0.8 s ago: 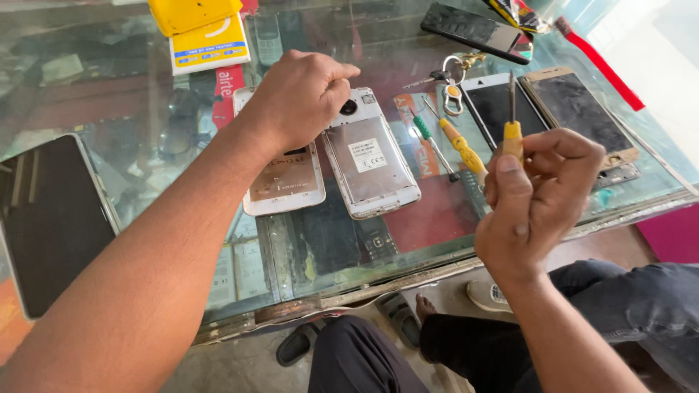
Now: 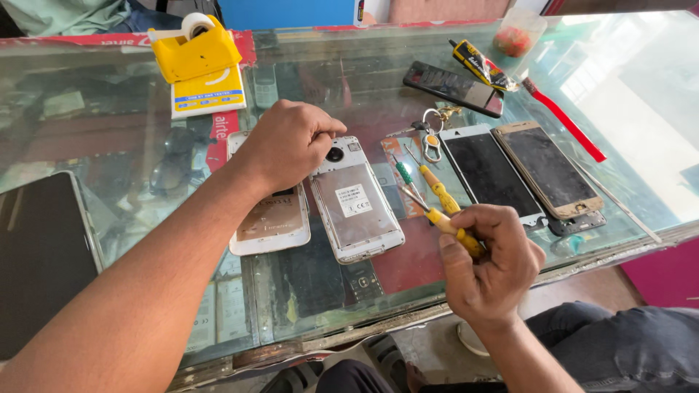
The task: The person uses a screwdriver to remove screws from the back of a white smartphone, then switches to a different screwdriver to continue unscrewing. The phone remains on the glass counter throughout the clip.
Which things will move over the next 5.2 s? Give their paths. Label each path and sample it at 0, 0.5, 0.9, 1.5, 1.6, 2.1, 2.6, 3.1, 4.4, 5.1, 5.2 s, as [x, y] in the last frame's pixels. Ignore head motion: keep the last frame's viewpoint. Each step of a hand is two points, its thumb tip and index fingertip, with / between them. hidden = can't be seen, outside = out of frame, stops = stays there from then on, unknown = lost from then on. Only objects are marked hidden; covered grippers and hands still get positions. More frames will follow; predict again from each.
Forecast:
yellow-handled screwdriver: [442, 222] [450, 212] [456, 201] [458, 203] [453, 207] [462, 232] [465, 225] [443, 222] [398, 241] hidden hidden
left hand: [325, 132]/[342, 129] [324, 135]/[339, 135] [333, 131]/[344, 132] [349, 163]/[349, 134] [351, 176]/[348, 135] [352, 183]/[345, 135] [356, 183]/[347, 134] [358, 183]/[346, 132] [352, 181]/[346, 134] stops
right hand: [461, 224]/[468, 215] [461, 220]/[468, 211] [469, 209]/[476, 204] [470, 210]/[476, 207] [465, 211]/[471, 205] [450, 238]/[435, 214] [446, 243]/[443, 231] [440, 238]/[444, 243] [426, 228]/[459, 217] [432, 228]/[441, 213] [425, 226]/[431, 215]

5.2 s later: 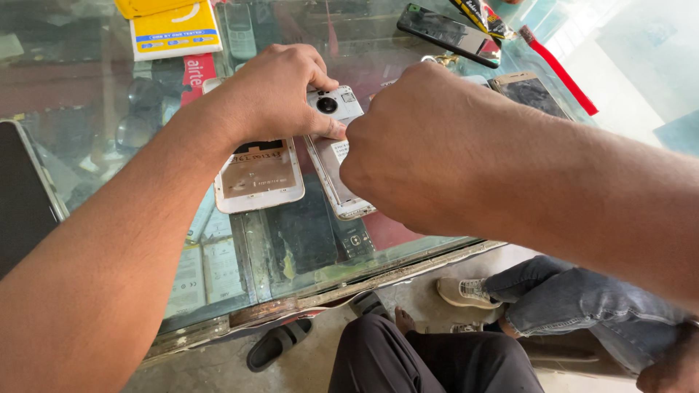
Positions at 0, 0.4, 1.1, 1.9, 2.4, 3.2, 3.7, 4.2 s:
left hand: [338, 139]/[332, 86] [341, 139]/[332, 85] [333, 132]/[333, 85] [336, 139]/[329, 86] [337, 138]/[330, 87] [329, 135]/[330, 85] [318, 127]/[329, 83] [329, 136]/[328, 83]
right hand: [419, 181]/[425, 170] [421, 193]/[447, 174] [428, 177]/[371, 136] [402, 173]/[400, 137] [419, 177]/[430, 164] [427, 180]/[378, 131] [399, 212]/[360, 131] [418, 193]/[381, 126]

